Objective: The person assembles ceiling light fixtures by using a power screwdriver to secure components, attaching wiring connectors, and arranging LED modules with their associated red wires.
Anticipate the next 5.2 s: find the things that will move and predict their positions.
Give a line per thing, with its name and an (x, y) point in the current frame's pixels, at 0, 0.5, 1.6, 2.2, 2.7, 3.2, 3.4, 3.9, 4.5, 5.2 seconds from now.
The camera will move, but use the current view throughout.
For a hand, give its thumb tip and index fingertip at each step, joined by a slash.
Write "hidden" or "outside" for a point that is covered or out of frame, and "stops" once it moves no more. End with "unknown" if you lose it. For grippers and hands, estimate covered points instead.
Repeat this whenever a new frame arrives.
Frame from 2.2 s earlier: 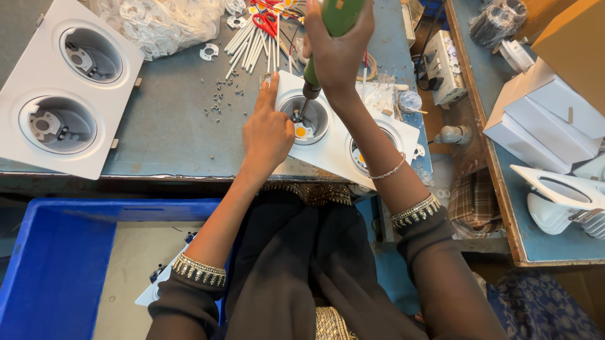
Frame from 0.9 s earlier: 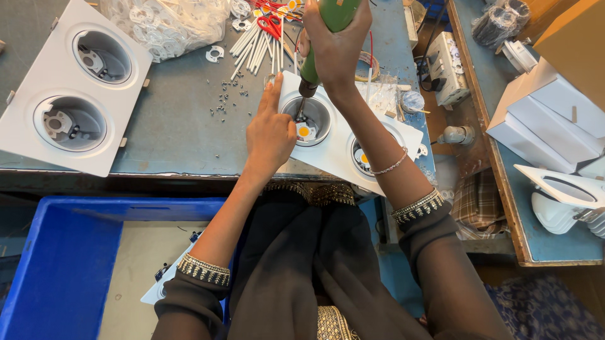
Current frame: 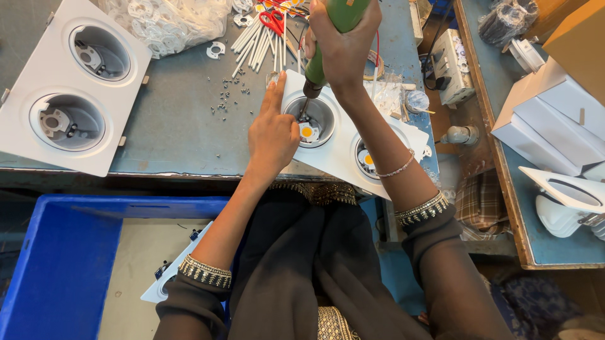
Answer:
green power screwdriver: (337, 26) (335, 24) hidden (538, 167) (491, 67) stops
white twin light fixture with yellow LEDs: (346, 135) (348, 135) (338, 137) (332, 139) (330, 138) (309, 149) (245, 212) outside outside outside
white twin light fixture without LEDs: (80, 87) (80, 87) (80, 87) (80, 87) (80, 87) hidden hidden hidden hidden (66, 105)
white plastic LED holder ring: (54, 121) (54, 121) (54, 121) hidden hidden hidden hidden hidden hidden (41, 134)
left hand: (292, 123)/(292, 133) (296, 122)/(294, 132) (287, 124)/(281, 96) (281, 136)/(278, 108) (276, 143)/(269, 112) (241, 171)/(241, 130) (136, 225)/(161, 201) outside outside (63, 172)/(23, 162)

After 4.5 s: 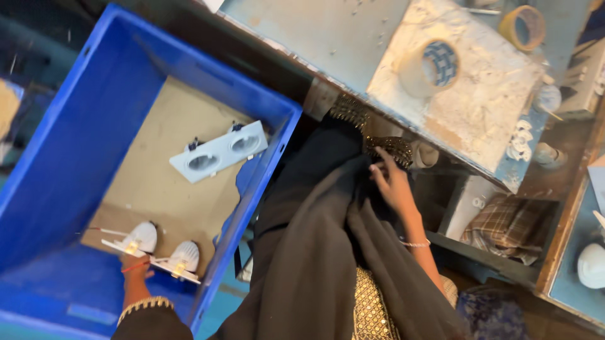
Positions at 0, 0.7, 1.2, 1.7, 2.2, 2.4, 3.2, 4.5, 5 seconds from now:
white twin light fixture with yellow LEDs: (159, 257) (240, 244) hidden hidden hidden hidden hidden hidden hidden
white twin light fixture without LEDs: hidden outside outside outside (456, 41) (445, 45) (457, 48) stops
white plastic LED holder ring: hidden outside outside outside (408, 32) (400, 36) (403, 38) (406, 43) (406, 43)
white plastic LED holder ring: hidden hidden hidden hidden (489, 67) (475, 73) (498, 69) (492, 70) (492, 70)
left hand: (158, 245)/(143, 242) outside outside unknown
right hand: (373, 169)/(378, 149) (387, 169)/(383, 164) (417, 96)/(450, 69) (482, 110)/(507, 89) (566, 93)/(539, 62) (542, 94)/(520, 69) outside outside outside

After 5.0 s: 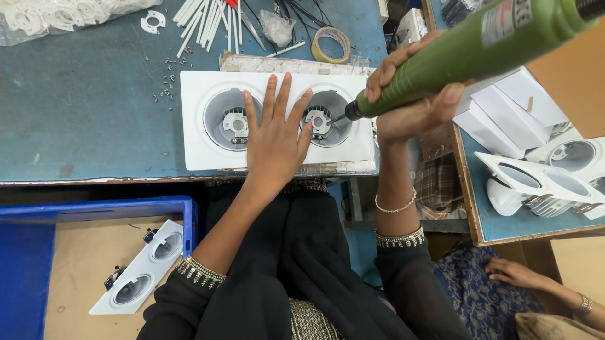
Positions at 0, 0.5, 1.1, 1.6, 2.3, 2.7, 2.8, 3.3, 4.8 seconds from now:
green power screwdriver: (458, 52) (451, 70) (451, 52) (440, 46) (453, 51) (432, 62) (425, 52) (432, 45) (320, 40)
left hand: (310, 128)/(308, 92) (309, 127)/(308, 92) (297, 124)/(311, 95) (292, 126)/(312, 94) (293, 126)/(311, 94) (293, 127)/(309, 95) (293, 127)/(309, 95) (292, 134)/(309, 100) (222, 122)/(218, 97)
right hand: (442, 89)/(414, 54) (371, 82)/(388, 69) (376, 58)/(394, 50) (372, 53)/(390, 44) (378, 51)/(387, 53) (357, 58)/(375, 51) (354, 53)/(370, 49) (361, 52)/(371, 53) (266, 38)/(276, 43)

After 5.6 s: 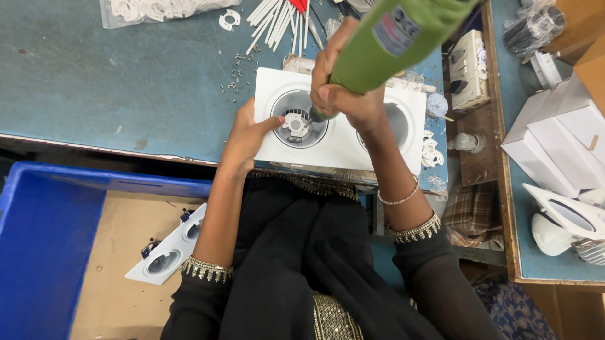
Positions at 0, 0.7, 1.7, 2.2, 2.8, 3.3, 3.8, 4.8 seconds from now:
green power screwdriver: (383, 45) (373, 44) (331, 42) (370, 46) outside (588, 111) (531, 120) outside
white twin light fixture without LEDs: (340, 121) (342, 131) (342, 133) (345, 135) (352, 140) stops
white plastic LED holder ring: (296, 125) (296, 125) (296, 125) (296, 125) (296, 125) (296, 125) (292, 132) (343, 60)
left hand: (283, 122)/(282, 97) (281, 113)/(282, 99) (281, 115)/(282, 97) (280, 112)/(260, 78) (301, 123)/(295, 101) (296, 143)/(293, 126) (294, 142)/(287, 122) (348, 59)/(335, 60)
right hand: (322, 85)/(337, 65) (318, 63)/(328, 38) (283, 80)/(292, 60) (322, 43)/(327, 42) (470, 94)/(488, 84) (454, 89)/(464, 91) (439, 79)/(441, 82) (563, 123)/outside

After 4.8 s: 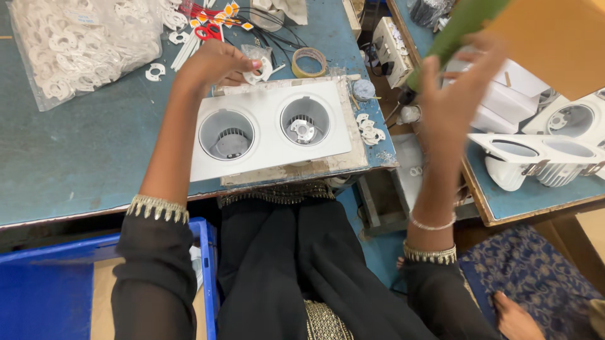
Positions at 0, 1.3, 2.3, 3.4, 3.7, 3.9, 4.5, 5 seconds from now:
green power screwdriver: (456, 33) (386, 47) stops
white plastic LED holder ring: (257, 69) (152, 92) (149, 67) (312, 176) (347, 170) (365, 150) (359, 122) hidden
white plastic LED holder ring: (302, 129) (299, 122) hidden (315, 179) (348, 173) (368, 151) (361, 124) hidden
left hand: (257, 66)/(248, 71) (153, 94)/(142, 91) (156, 71)/(147, 69) (304, 163)/(317, 150) (337, 159)/(355, 149) (354, 151)/(348, 129) (158, 60)/(158, 56) (230, 28)/(235, 22)
right hand: (422, 57)/(449, 40) (299, 132)/(311, 118) (180, 70)/(174, 47) (320, 177)/(323, 170) (345, 179)/(351, 166) (367, 158)/(376, 144) (349, 129)/(355, 117) (344, 133)/(345, 130)

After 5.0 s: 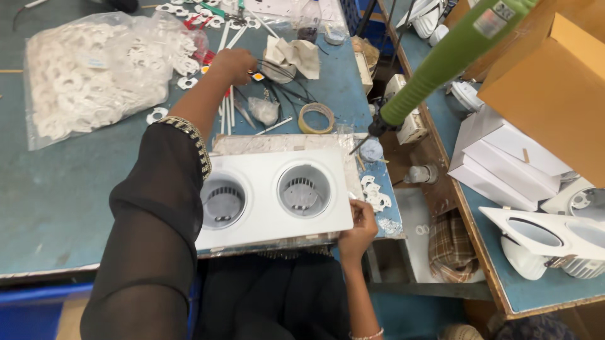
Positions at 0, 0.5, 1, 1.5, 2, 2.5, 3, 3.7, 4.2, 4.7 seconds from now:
square LED module with red and black wires: (257, 76) (256, 129) (253, 208) (249, 339) (261, 328) (259, 318) (259, 316) (278, 310) (373, 263) (401, 245)
small paste applicator stick: (381, 160) (381, 160) (381, 160) (375, 158) (373, 155) (374, 154) (377, 150) (380, 150) (415, 167) (422, 239)
left hand: (244, 78)/(250, 72) (230, 69)/(232, 59) (119, 273)/(125, 259) outside (250, 330)/(260, 329) (249, 321)/(259, 319) (249, 319)/(259, 316) (265, 324)/(276, 312) (362, 264)/(361, 270) (390, 249)/(391, 256)
right hand: (347, 205)/(349, 201) (352, 201)/(353, 198) (384, 173)/(389, 156) (379, 162)/(381, 158) (380, 153)/(380, 151) (383, 151)/(380, 150) (384, 148)/(378, 148) (385, 151)/(383, 148) (428, 173)/(423, 169) (440, 247)/(435, 238)

